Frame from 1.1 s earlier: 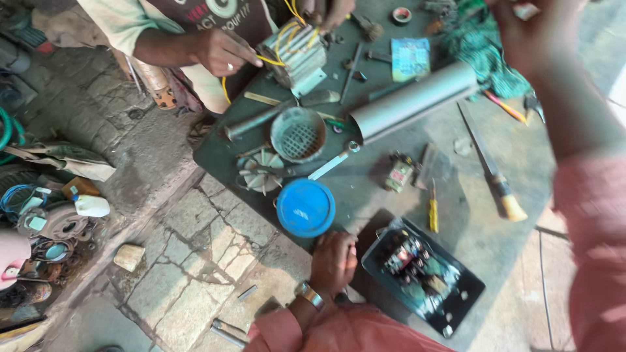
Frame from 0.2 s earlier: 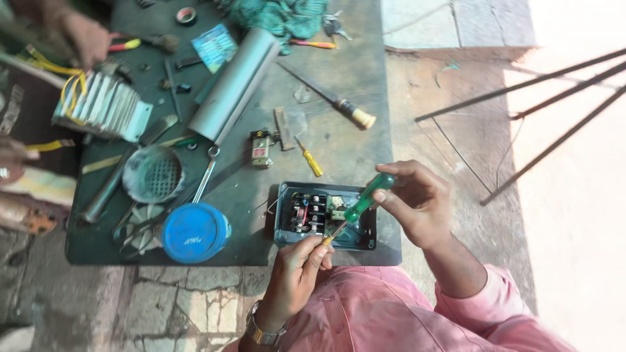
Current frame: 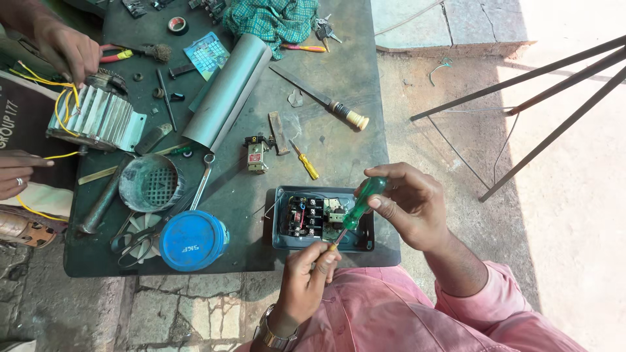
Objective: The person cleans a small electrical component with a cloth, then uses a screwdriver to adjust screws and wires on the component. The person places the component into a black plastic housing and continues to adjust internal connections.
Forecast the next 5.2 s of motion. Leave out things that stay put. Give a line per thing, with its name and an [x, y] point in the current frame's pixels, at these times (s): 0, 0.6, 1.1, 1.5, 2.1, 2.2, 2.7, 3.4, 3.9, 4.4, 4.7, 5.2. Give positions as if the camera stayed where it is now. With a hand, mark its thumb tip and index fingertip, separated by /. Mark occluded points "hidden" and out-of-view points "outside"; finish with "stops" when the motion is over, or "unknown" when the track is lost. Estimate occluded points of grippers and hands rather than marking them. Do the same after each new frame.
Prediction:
green-handled screwdriver: [354, 215] [339, 206] [371, 141] [379, 178] [390, 157] [398, 161] [363, 165] [325, 172] [324, 174] [331, 179] [333, 180] [331, 191]
black housing with electrical switch component: [324, 219] [324, 219] [329, 201] [334, 201] [340, 204] stops
left hand: [335, 251]/[339, 257] [320, 232]/[322, 225] [272, 224]/[269, 220] [288, 219]/[272, 212] [329, 226]/[288, 192] [326, 224]/[288, 191] [328, 224]/[292, 193] [329, 224]/[294, 193] [329, 224]/[293, 193] [330, 224]/[293, 192] [332, 224]/[290, 191] [331, 225]/[285, 191]
right hand: [367, 206]/[364, 181] [354, 193]/[359, 170] [374, 149]/[365, 127] [371, 185]/[375, 176] [374, 157]/[386, 165] [403, 148]/[403, 160] [396, 145]/[374, 158] [335, 161]/[332, 160] [337, 169]/[334, 157] [345, 172]/[340, 163] [348, 172]/[341, 165] [346, 184]/[338, 176]

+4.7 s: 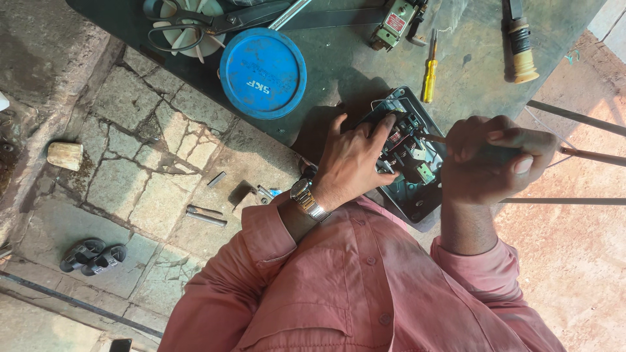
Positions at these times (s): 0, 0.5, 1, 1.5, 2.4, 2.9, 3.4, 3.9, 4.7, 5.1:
green-handled screwdriver: [484, 152] [476, 163] [485, 148] [492, 132] [471, 140] [474, 139] [473, 135] [458, 140] [471, 124] [453, 138]
right hand: [529, 164]/[507, 142] [516, 177]/[496, 154] [534, 158]/[515, 137] [544, 138]/[520, 120] [494, 161]/[500, 134] [486, 155]/[503, 127] [499, 149]/[508, 116] [472, 141]/[486, 115] [485, 136]/[485, 110] [469, 138]/[466, 126]

